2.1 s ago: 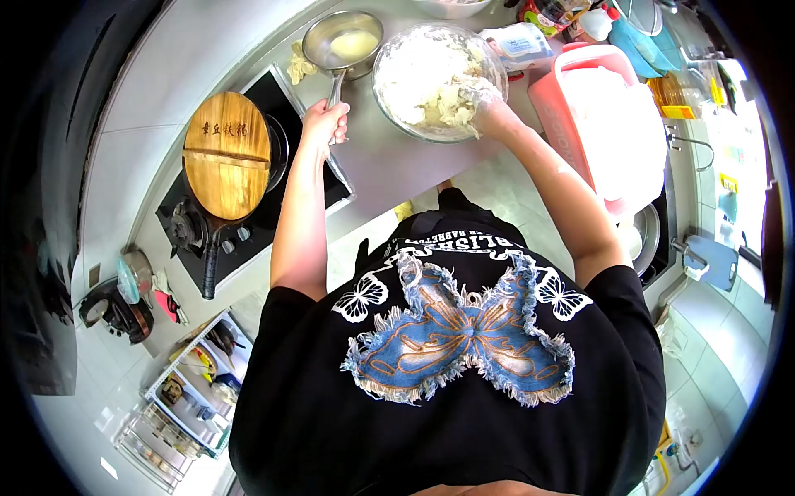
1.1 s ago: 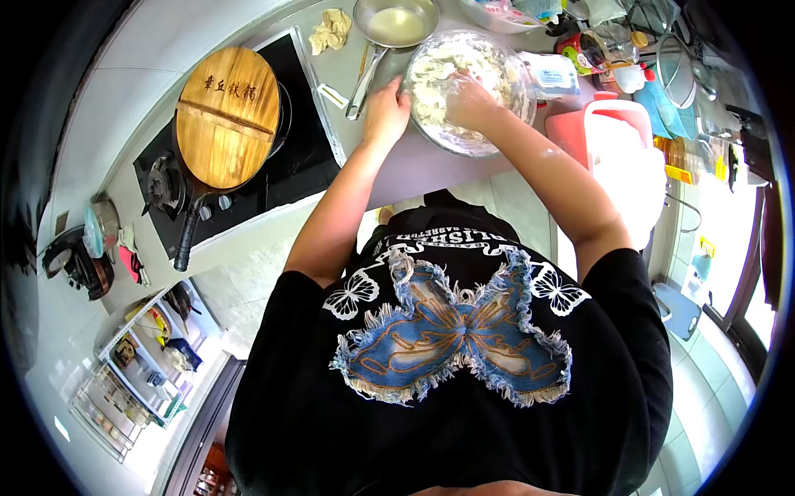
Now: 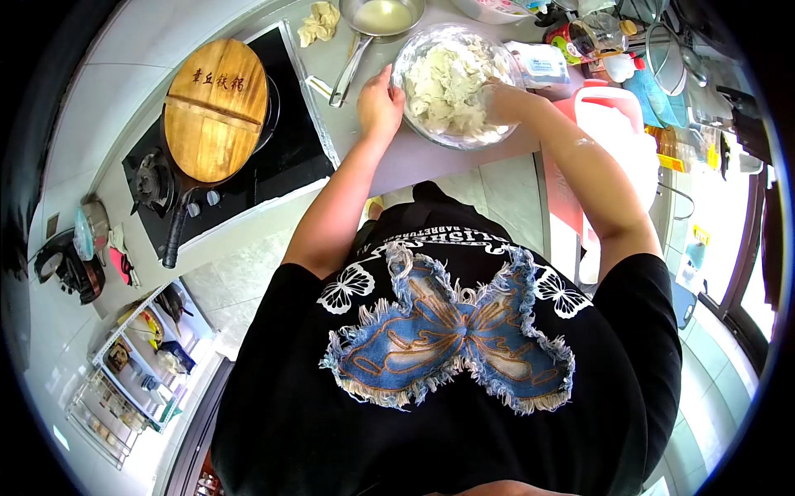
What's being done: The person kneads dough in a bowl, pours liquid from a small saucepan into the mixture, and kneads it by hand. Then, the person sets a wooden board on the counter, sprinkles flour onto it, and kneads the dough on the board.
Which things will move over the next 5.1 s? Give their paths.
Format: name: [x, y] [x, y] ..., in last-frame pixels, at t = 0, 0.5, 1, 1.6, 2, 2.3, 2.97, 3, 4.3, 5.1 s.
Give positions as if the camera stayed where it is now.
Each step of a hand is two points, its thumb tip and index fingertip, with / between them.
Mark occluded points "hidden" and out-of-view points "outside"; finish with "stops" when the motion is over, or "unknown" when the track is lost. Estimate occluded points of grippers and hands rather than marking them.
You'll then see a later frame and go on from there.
left hand: [396, 88]/[390, 70] [397, 88]/[390, 68] [396, 86]/[390, 64] [393, 87]/[388, 65] [398, 86]/[393, 65] [438, 118]/[444, 95] [441, 103]/[443, 97] [442, 103]/[444, 96] [395, 88]/[389, 93] [397, 87]/[391, 91]
right hand: [491, 110]/[486, 102] [469, 100]/[466, 93] [480, 69]/[481, 65] [461, 68]/[457, 66] [488, 112]/[484, 105] [485, 124]/[481, 118] [468, 111]/[468, 108] [469, 112]/[469, 109] [477, 81]/[468, 74] [476, 87]/[470, 81]

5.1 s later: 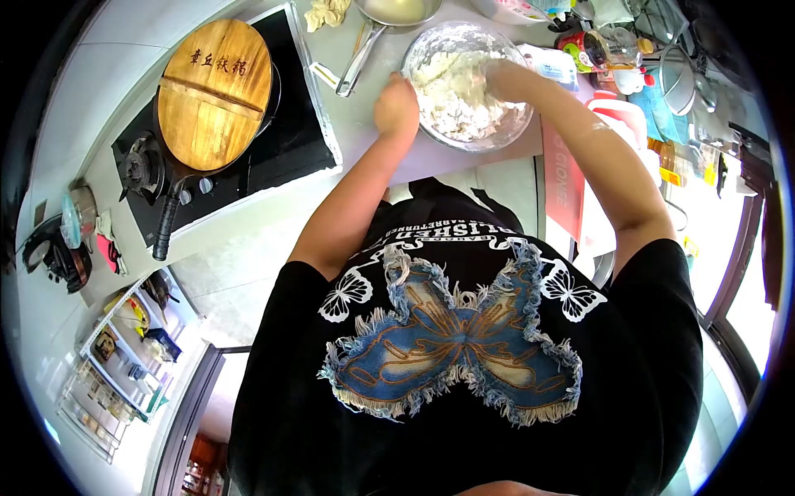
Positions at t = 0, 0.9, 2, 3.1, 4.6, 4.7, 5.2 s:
small steel saucepan: [396, 9] [397, 3] [389, 15] [419, 13] outside outside outside
left hand: [408, 81]/[401, 85] [379, 60]/[376, 59] [351, 124]/[355, 114] [355, 115]/[348, 84] [387, 52]/[384, 48] [388, 49]/[386, 45] [366, 22]/[351, 6]
right hand: [488, 88]/[482, 81] [460, 97]/[457, 90] [476, 110]/[468, 91] [479, 110]/[473, 98] [484, 121]/[476, 110] [483, 123]/[474, 112] [479, 101]/[477, 96]

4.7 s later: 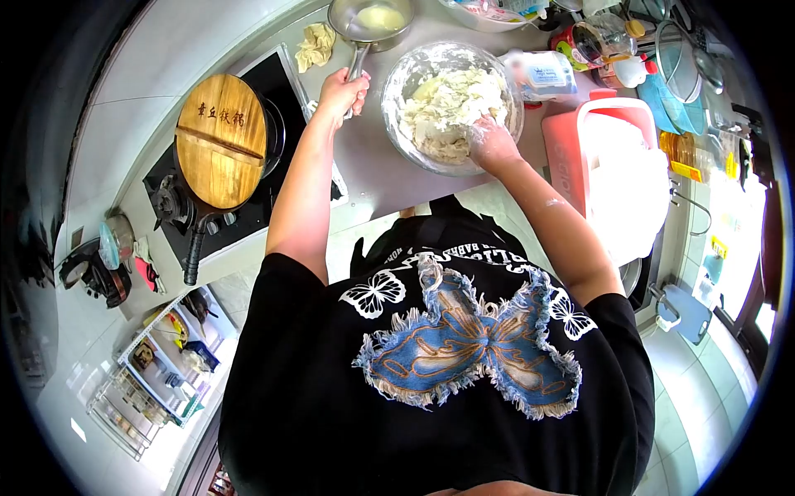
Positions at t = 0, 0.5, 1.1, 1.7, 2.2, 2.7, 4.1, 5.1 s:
shaggy white dough: [450, 109] [447, 111] [451, 107] [448, 112] [453, 114] [453, 110] [451, 110] [462, 95]
left hand: [368, 84]/[367, 80] [342, 63]/[325, 50] [393, 118]/[383, 106] [391, 117]/[383, 111] [393, 118]/[391, 117] [396, 118]/[389, 120] [396, 115]/[382, 103] [444, 98]/[449, 76]
right hand: [476, 143]/[467, 133] [465, 123]/[464, 118] [425, 137]/[426, 127] [427, 71]/[438, 81] [418, 93]/[423, 92] [412, 118]/[415, 114] [456, 125]/[454, 108] [469, 108]/[470, 93]

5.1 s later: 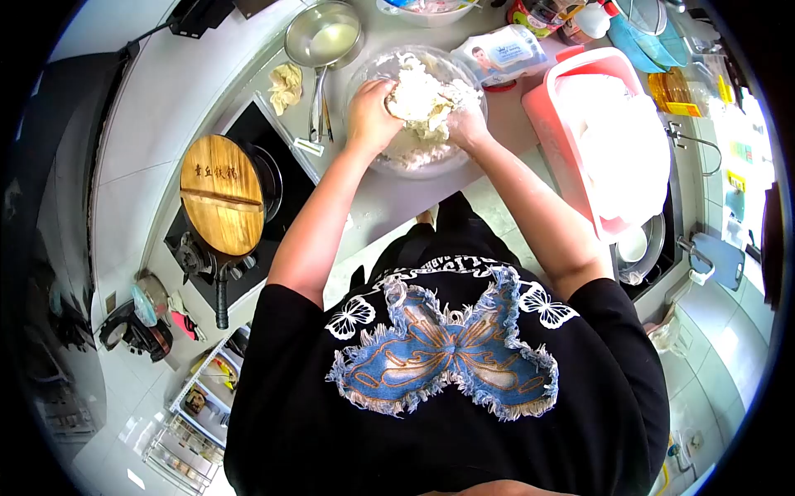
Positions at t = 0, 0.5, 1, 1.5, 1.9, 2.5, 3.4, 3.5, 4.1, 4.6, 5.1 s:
shaggy white dough: [422, 100] [413, 117] [406, 98] [402, 114] [400, 112] [406, 114] [420, 103] [416, 104] [432, 109] [421, 115] [410, 105]
left hand: [402, 110]/[400, 87] [380, 161]/[386, 130] [399, 138]/[400, 125] [371, 150]/[375, 142] [378, 141]/[375, 137] [380, 146]/[386, 132] [399, 133]/[388, 109] [396, 134]/[382, 103] [413, 138]/[419, 106] [358, 136]/[350, 140] [354, 124]/[353, 120]
right hand: [435, 110]/[433, 95] [447, 133]/[446, 128] [426, 132]/[426, 130] [442, 108]/[435, 100] [421, 137]/[413, 128] [438, 119]/[424, 106] [437, 118]/[438, 91] [425, 128]/[425, 120] [432, 135]/[431, 131] [416, 116]/[419, 115] [418, 124]/[419, 118]

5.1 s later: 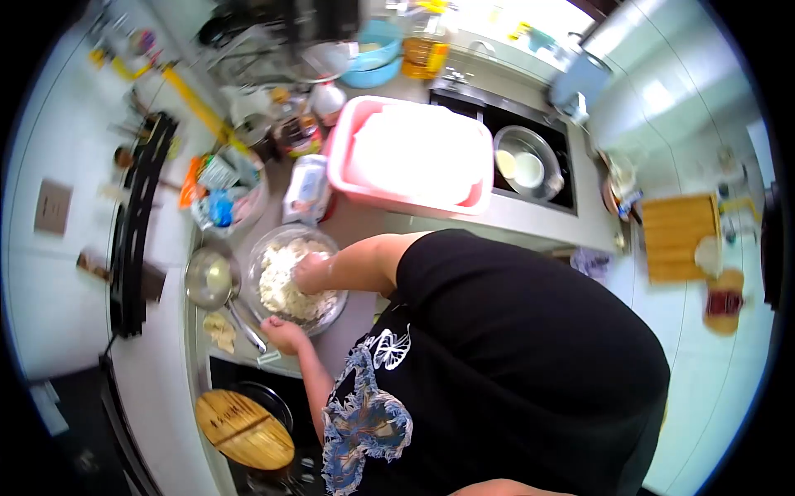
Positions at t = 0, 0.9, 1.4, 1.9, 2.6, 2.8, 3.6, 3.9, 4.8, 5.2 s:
left hand: [273, 321]/[271, 319] [270, 319]/[267, 320] [270, 320]/[264, 322] [272, 321]/[265, 324] [268, 318]/[262, 319] [267, 318]/[261, 320] [292, 334]/[284, 337] [266, 323]/[262, 323] stops
right hand: [307, 285]/[306, 280] [306, 275]/[302, 271] [284, 278]/[281, 272] [279, 278]/[280, 273] [318, 288]/[318, 283] [314, 284]/[317, 280] [302, 263]/[299, 248] [299, 262]/[302, 253] [320, 309]/[321, 304] [304, 300]/[305, 297]

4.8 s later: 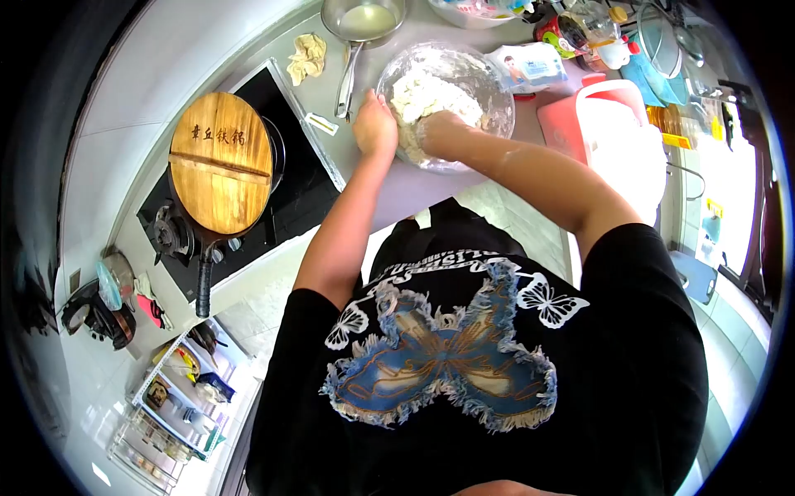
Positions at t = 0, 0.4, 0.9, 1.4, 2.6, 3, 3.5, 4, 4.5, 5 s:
right hand: [436, 146]/[439, 143] [424, 122]/[425, 121] [484, 103]/[484, 102] [455, 85]/[462, 86] [460, 139]/[457, 138] [468, 102]/[463, 99] [450, 101]/[449, 95] [446, 140]/[443, 133] [442, 124]/[438, 116] [486, 116]/[461, 99]

